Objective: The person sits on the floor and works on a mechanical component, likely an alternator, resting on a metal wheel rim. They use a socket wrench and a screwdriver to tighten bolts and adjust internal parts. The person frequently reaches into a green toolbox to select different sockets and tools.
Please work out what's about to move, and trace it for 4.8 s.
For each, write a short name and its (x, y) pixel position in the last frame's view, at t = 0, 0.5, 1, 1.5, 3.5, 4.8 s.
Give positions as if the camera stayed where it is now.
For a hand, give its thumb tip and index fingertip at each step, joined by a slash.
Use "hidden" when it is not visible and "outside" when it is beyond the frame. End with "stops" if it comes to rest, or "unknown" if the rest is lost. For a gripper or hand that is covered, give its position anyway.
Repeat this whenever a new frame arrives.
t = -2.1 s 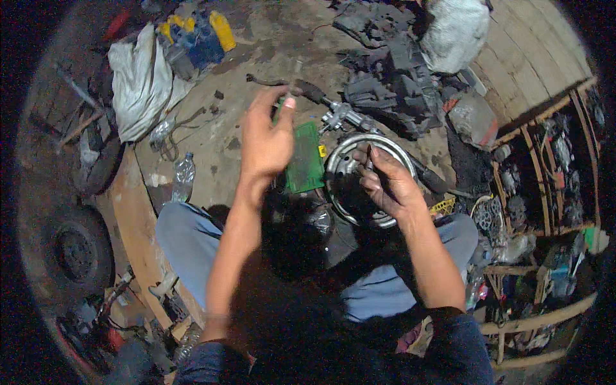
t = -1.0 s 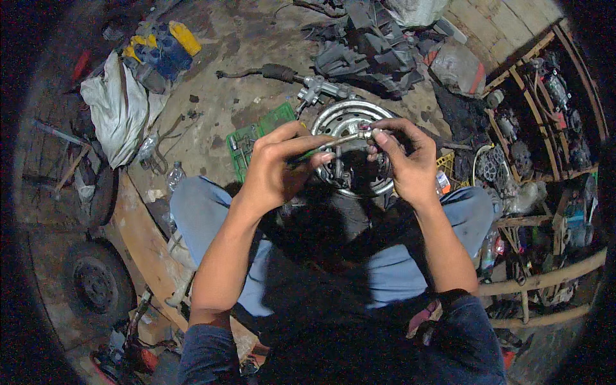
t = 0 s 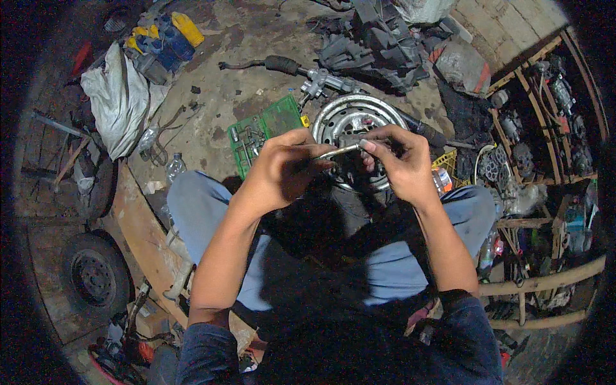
green-handled socket driver: (322, 156) (317, 133) (382, 151) (381, 166) (437, 176) (439, 178)
small chrome socket: (362, 145) (292, 92) hidden hidden hidden hidden
left hand: (318, 173)/(325, 153) (320, 123)/(322, 130) (340, 122)/(346, 127) (325, 156)/(329, 156) (379, 146)/(378, 144) (344, 156)/(338, 148)
right hand: (366, 142)/(362, 143) (411, 114)/(403, 119) (395, 160)/(395, 153) (408, 146)/(404, 145) (494, 176)/(476, 188) (483, 178)/(468, 190)

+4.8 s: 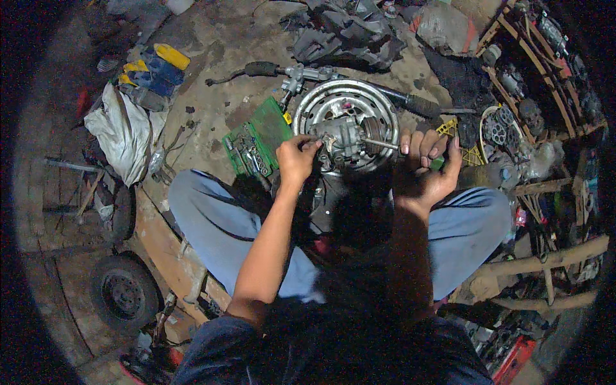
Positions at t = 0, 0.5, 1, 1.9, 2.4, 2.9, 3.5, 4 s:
green-handled socket driver: (400, 148) (396, 148) (391, 150) (379, 148) (380, 151) (380, 151) (390, 142) (389, 150)
left hand: (317, 145)/(310, 138) (325, 141)/(323, 128) (328, 138)/(322, 130) (322, 144)/(325, 133) (329, 142)/(329, 133) (331, 139)/(328, 133) (342, 134)/(341, 126) (343, 141)/(348, 136)
right hand: (458, 139)/(439, 156) (448, 136)/(431, 149) (441, 139)/(426, 151) (434, 134)/(414, 147) (437, 135)/(418, 149) (436, 134)/(418, 151) (448, 130)/(429, 144) (451, 145)/(432, 156)

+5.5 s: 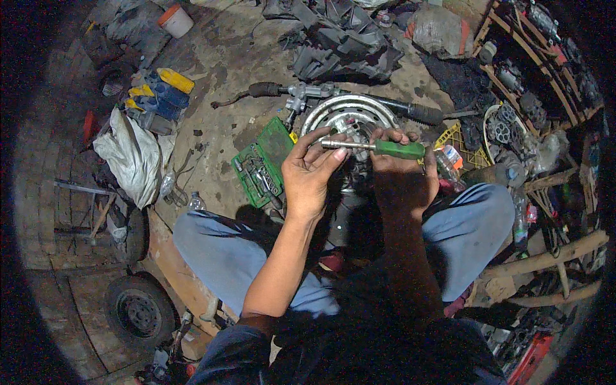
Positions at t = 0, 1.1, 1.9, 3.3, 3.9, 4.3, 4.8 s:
green-handled socket driver: (375, 147) (364, 153) (353, 150) (347, 147) (356, 146) (366, 146) (363, 147)
left hand: (343, 151)/(328, 129) (320, 149)/(322, 136) (325, 151)/(326, 144) (333, 146)/(333, 143) (328, 144)/(335, 144) (327, 145)/(332, 144) (340, 164)/(336, 145)
right hand: (428, 146)/(414, 139) (398, 142)/(390, 157) (376, 137)/(367, 145) (364, 122)/(353, 130) (374, 124)/(375, 145) (395, 124)/(387, 138) (397, 128)/(383, 140)

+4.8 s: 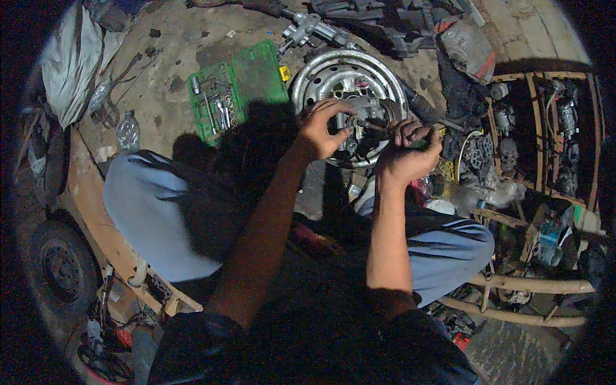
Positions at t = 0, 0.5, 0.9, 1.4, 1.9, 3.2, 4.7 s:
green-handled socket driver: (391, 132) (387, 128) (382, 124) (402, 146) (477, 201) (492, 230) (493, 220)
small chrome socket: hidden hidden hidden hidden (427, 176) (430, 212) (419, 198)
left hand: (347, 133)/(351, 110) (350, 130)/(352, 112) (351, 130)/(351, 112) (368, 136)/(365, 121) (420, 197)/(425, 164) (433, 254)/(444, 219) (441, 257)/(441, 194)
right hand: (437, 133)/(420, 139) (424, 124)/(409, 126) (419, 115)/(404, 129) (444, 145)/(435, 154) (527, 203)/(506, 221) (536, 210)/(508, 195) (526, 210)/(514, 184)

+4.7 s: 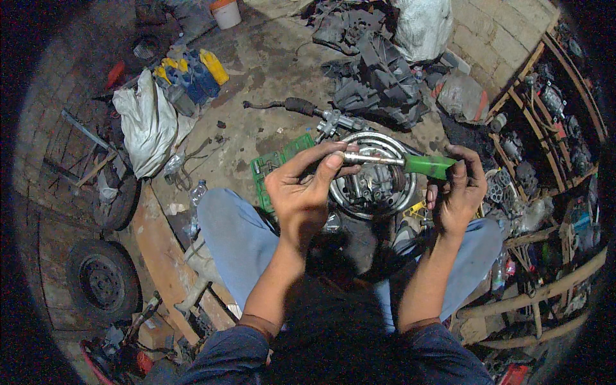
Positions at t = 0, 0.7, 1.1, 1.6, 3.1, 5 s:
green-handled socket driver: (404, 163) (402, 165) (401, 164) (433, 170) (296, 193) hidden
small chrome socket: (346, 157) (348, 160) (347, 160) (385, 186) (230, 158) hidden
left hand: (335, 152)/(340, 143) (337, 151)/(337, 150) (338, 152)/(337, 151) (399, 185)/(398, 182) (227, 159)/(226, 155) (267, 191)/(266, 191)
right hand: (452, 159)/(446, 154) (470, 162)/(444, 158) (463, 157)/(444, 152) (473, 148)/(464, 149) (294, 209)/(298, 205) (282, 204)/(285, 192)

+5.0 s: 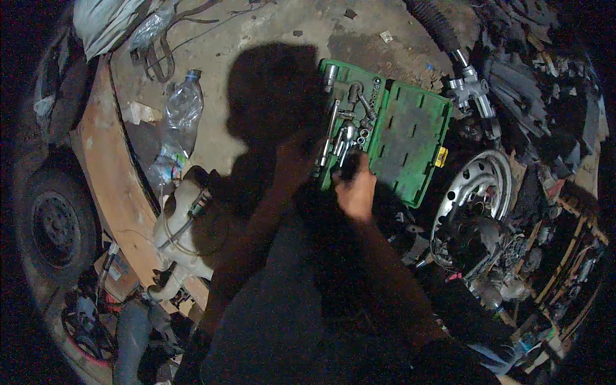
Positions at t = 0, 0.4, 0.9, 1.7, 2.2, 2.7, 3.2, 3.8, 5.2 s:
short metal extension bar: (366, 105) (367, 107) (388, 111) (390, 134) (384, 120) (382, 115) (366, 108) hidden (388, 124)
long sliding T-handle bar: (329, 132) (329, 132) (329, 132) hidden hidden hidden (322, 139) (313, 128) hidden
left hand: (323, 141)/(318, 133) (323, 136)/(319, 127) (323, 130)/(319, 120) (361, 138)/(368, 128) (342, 134)/(351, 124) (340, 121)/(340, 95) (322, 111)/(316, 95) (299, 92)/(289, 82) (350, 141)/(352, 117)
right hand: (339, 173)/(353, 155) (379, 123)/(384, 116) (394, 121)/(390, 122) (403, 143)/(398, 142) (393, 135)/(396, 131) (392, 124)/(393, 122) (367, 112)/(370, 108) (344, 148)/(363, 135) (391, 126)/(388, 123)

